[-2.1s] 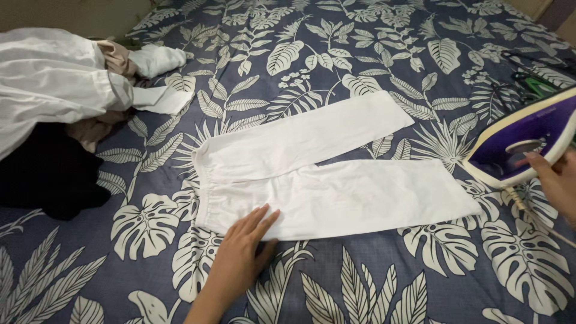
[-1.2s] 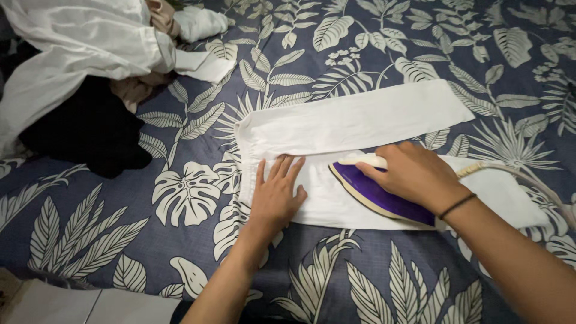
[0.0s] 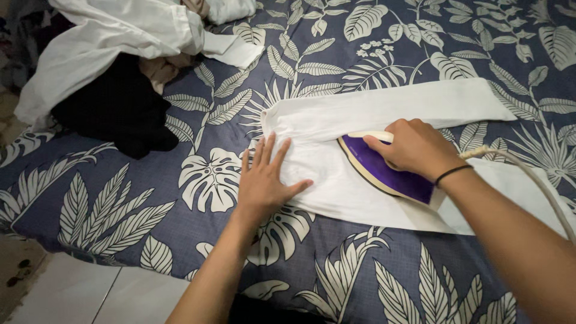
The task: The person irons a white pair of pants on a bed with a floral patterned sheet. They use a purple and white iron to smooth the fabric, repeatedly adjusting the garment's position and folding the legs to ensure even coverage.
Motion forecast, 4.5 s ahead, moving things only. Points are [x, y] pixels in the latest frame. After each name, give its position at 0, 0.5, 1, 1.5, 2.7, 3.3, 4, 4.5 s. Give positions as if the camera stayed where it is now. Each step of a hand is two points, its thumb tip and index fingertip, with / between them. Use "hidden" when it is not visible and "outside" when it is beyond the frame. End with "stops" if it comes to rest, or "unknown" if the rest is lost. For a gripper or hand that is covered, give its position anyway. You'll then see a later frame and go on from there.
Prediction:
white pants: [380, 137] [377, 139] [375, 147] [375, 146] [370, 156] [371, 156] [374, 154] [376, 153]
purple and white iron: [393, 168] [341, 167] [337, 194] [334, 172] [316, 175] [317, 171] [327, 167] [340, 169]
left hand: [311, 184]/[286, 138] [296, 184]/[266, 139] [273, 168]/[261, 160] [267, 167]/[263, 155] [262, 167]/[260, 148] [262, 172]/[266, 145] [265, 172]/[266, 144] [273, 173]/[267, 142]
right hand: [366, 142]/[388, 149] [317, 143]/[341, 148] [306, 176]/[326, 175] [310, 149]/[336, 146] [300, 178]/[320, 170] [301, 171]/[327, 168] [311, 168]/[334, 163] [323, 172]/[347, 167]

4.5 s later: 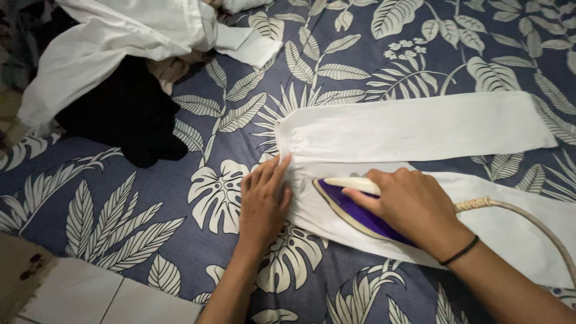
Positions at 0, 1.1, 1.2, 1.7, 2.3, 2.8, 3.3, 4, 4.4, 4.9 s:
white pants: [403, 167] [414, 170] [417, 168] [427, 171] [425, 172] [412, 184] [404, 142] [354, 152] [382, 143] [357, 169]
purple and white iron: [373, 211] outside outside outside outside stops
left hand: [290, 188]/[285, 155] [307, 114]/[286, 92] [310, 118]/[287, 88] [336, 167]/[328, 128] [290, 197]/[304, 161] [279, 202]/[284, 193] [227, 125]/[245, 127] [252, 152]/[255, 158] [254, 147]/[259, 148] [259, 183]/[252, 185]
right hand: [347, 196]/[373, 188] outside outside outside outside outside unknown

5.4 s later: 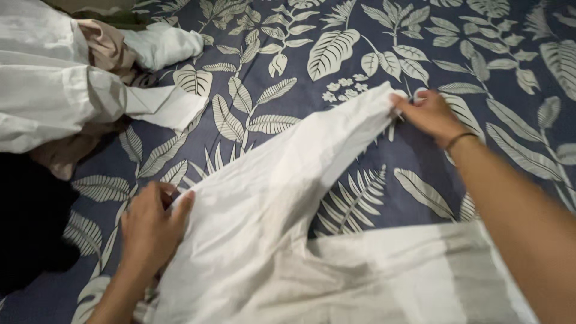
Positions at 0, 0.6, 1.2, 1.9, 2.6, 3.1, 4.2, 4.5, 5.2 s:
white pants: [301, 238] [314, 154] [342, 145] [362, 169] [357, 178] [380, 177] [393, 188] stops
left hand: [188, 199]/[172, 195] [236, 87]/[222, 82] [407, 233]/[403, 201] [379, 238]/[363, 217] [255, 223]/[237, 187] [371, 169]/[371, 158] [443, 231]/[452, 192] [456, 230]/[459, 193] [456, 231]/[464, 194]
right hand: [393, 103]/[415, 98] [455, 59]/[472, 54] [483, 175]/[504, 168] [558, 209]/outside [562, 208]/outside [525, 195]/[531, 189] [485, 230]/[495, 192] [487, 242]/[493, 200] outside

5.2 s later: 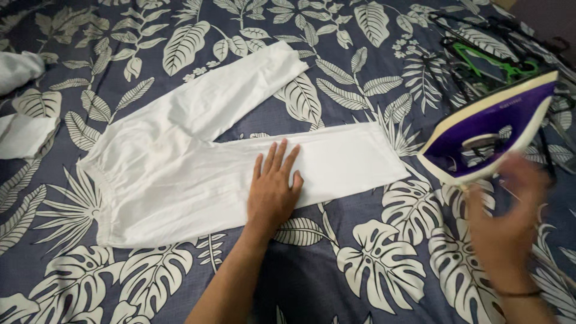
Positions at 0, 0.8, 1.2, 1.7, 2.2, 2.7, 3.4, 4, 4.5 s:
purple and white iron: [491, 133] [412, 143] [364, 181] [363, 157] [375, 192] [370, 178] [390, 189] [370, 168] [367, 166]
left hand: [297, 175]/[295, 145] [295, 176]/[292, 146] [298, 177]/[306, 152] [302, 162]/[302, 136] [301, 163]/[301, 136] [302, 164]/[303, 137] [307, 182]/[303, 151] [305, 184]/[301, 155] [303, 184]/[299, 155]
right hand: [464, 186]/[497, 163] [408, 124]/[409, 88] [343, 155]/[340, 138] [345, 126]/[345, 117] [354, 165]/[351, 152] [352, 146]/[354, 135] [366, 156]/[364, 145] [354, 136]/[358, 129] [345, 138]/[344, 127]

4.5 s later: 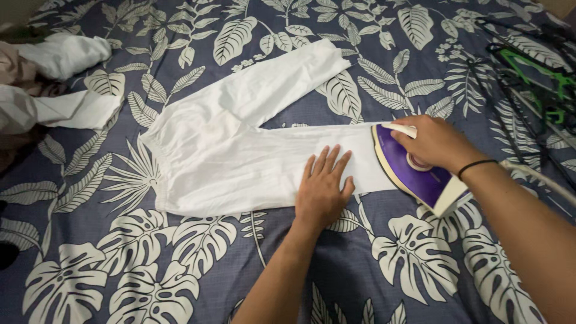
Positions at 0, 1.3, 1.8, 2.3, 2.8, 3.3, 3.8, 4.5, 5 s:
purple and white iron: [417, 167] [386, 185] [359, 173] [343, 161] [389, 164] [421, 183] [421, 188] [424, 166] [426, 185]
left hand: [350, 179]/[347, 151] [301, 171]/[294, 143] [294, 174]/[287, 142] [293, 172]/[285, 141] [291, 173]/[284, 141] [293, 171]/[286, 141] [339, 166]/[335, 142] [345, 169]/[341, 140] [305, 183]/[295, 152]
right hand: [394, 137]/[392, 127] [357, 160]/[354, 150] [331, 152]/[330, 140] [318, 138]/[320, 128] [367, 138]/[367, 129] [398, 151]/[401, 143] [399, 157]/[405, 152] [405, 137]/[409, 128] [395, 158]/[392, 152]

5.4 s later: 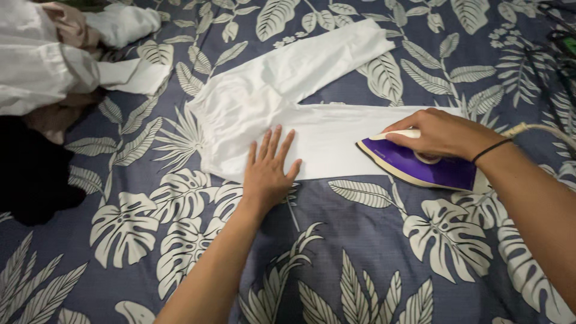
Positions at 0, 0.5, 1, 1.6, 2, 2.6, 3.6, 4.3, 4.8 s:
white pants: [303, 111] [303, 111] [303, 111] [293, 118] stops
purple and white iron: [421, 162] [353, 161] [288, 168] [326, 176] [319, 176] [266, 163] [254, 168] [260, 178] [254, 168]
left hand: [299, 162]/[290, 129] [236, 159]/[217, 135] [201, 156]/[193, 155] [193, 157]/[190, 146] [198, 162]/[197, 141] [194, 163]/[192, 142] [199, 166]/[191, 140] stops
right hand: [390, 139]/[389, 135] [319, 146]/[321, 140] [252, 154]/[258, 146] [288, 161]/[294, 153] [280, 163]/[286, 153] [236, 146]/[244, 135] [223, 155]/[234, 141] [225, 169]/[233, 160] [221, 154]/[234, 141]

